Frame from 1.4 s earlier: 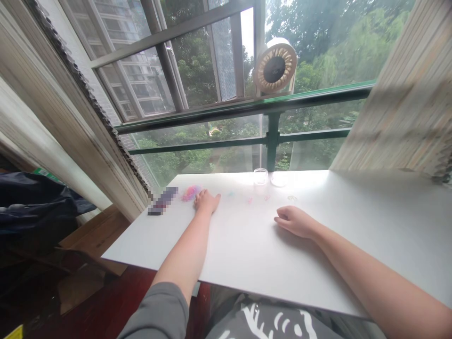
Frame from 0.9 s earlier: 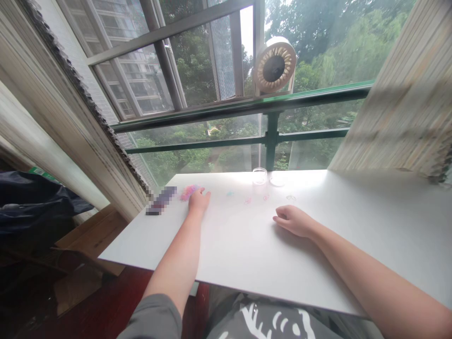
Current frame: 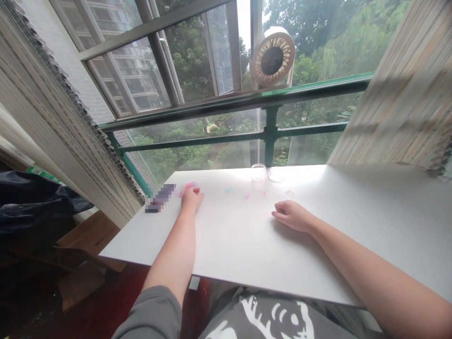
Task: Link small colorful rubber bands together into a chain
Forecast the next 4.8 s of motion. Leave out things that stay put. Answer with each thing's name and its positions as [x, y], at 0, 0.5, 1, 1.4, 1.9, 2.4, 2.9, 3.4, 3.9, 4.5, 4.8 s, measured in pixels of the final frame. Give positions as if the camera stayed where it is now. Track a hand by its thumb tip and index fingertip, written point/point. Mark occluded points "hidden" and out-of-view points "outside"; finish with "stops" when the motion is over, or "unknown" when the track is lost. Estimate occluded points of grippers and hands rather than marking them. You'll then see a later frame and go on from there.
small pale blue-green rubber band: hidden [200, 191] [201, 184] [230, 190] [271, 202] [270, 206] stops
left hand: [203, 195]/[200, 190] [201, 193]/[201, 193] [202, 184]/[203, 185] [231, 191]/[231, 191] [269, 203]/[270, 203] [267, 206]/[266, 205] [268, 209]/[267, 207] stops
right hand: [276, 214]/[287, 216] [276, 215]/[287, 216] [275, 214]/[286, 216] [275, 213]/[285, 216] [274, 208]/[274, 205] [275, 208]/[274, 209] stops

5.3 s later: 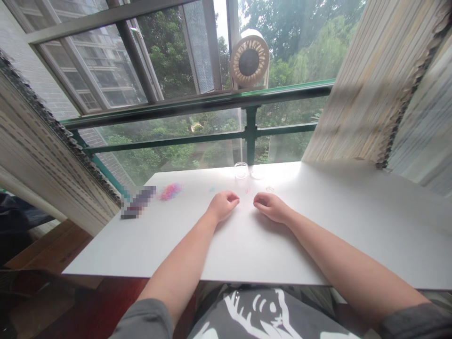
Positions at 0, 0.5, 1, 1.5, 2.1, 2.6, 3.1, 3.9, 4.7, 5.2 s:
small pale blue-green rubber band: [239, 201] [207, 192] [209, 193] [210, 192] stops
small pink rubber band: hidden hidden hidden hidden hidden hidden hidden [175, 196] [212, 191] [234, 204]
left hand: [237, 201]/[237, 201] [207, 194]/[206, 193] [208, 194]/[207, 193] [209, 195]/[208, 193] [206, 199]/[207, 192] [201, 200]/[193, 198] [195, 200]/[185, 198] [194, 198]/[185, 194] [212, 193]/[212, 190] [234, 206]/[232, 204]

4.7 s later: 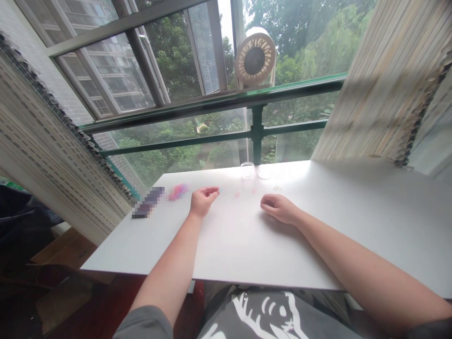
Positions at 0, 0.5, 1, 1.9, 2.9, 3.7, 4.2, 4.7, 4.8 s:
small pink rubber band: [218, 191] [241, 204] [238, 204] [247, 208] [249, 211] [250, 211] [250, 213] [251, 211] [251, 208]
left hand: [219, 193]/[218, 189] [241, 206]/[239, 204] [238, 205]/[237, 203] [245, 208]/[243, 207] [246, 211]/[247, 211] [248, 213]/[249, 214] [249, 214]/[249, 215] [248, 213]/[248, 211] [249, 213]/[250, 209]
right hand: [265, 208]/[264, 210] [264, 208]/[263, 210] [264, 208]/[264, 210] [252, 211]/[252, 214] [252, 211]/[251, 214] [255, 213]/[253, 215] stops

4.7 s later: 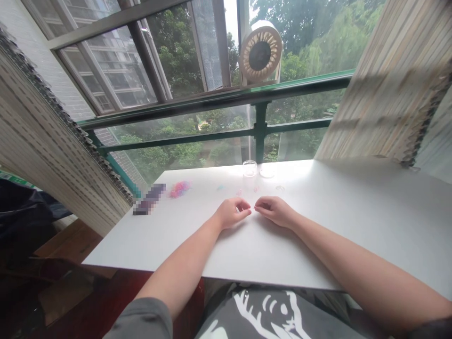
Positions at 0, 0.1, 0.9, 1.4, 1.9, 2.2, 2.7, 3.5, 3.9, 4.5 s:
small pink rubber band: [253, 209] [253, 206] [236, 198] [238, 193] stops
small translucent pastel rubber band: hidden hidden hidden hidden hidden hidden hidden hidden [181, 193] [227, 188]
left hand: [250, 212]/[249, 210] [250, 212]/[251, 207] [234, 199]/[235, 198] [238, 193]/[237, 193] [238, 193]/[237, 193] [239, 193]/[237, 193] [216, 190]/[217, 190] [203, 194]/[191, 193] [201, 194]/[190, 193] [228, 192]/[226, 187]

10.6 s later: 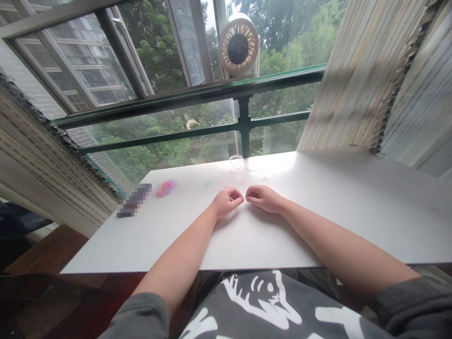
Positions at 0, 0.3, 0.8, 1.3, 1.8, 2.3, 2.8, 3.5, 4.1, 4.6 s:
small translucent pastel rubber band: [245, 199] [245, 198] [243, 198] [244, 199] [226, 189] [204, 186] stops
left hand: [244, 200]/[242, 201] [243, 200]/[240, 201] [240, 199]/[239, 200] [242, 200]/[242, 202] [224, 190]/[225, 191] [203, 187]/[202, 187] [204, 187]/[203, 187] [197, 185]/[200, 183] [192, 189]/[189, 187] [193, 187]/[186, 185]

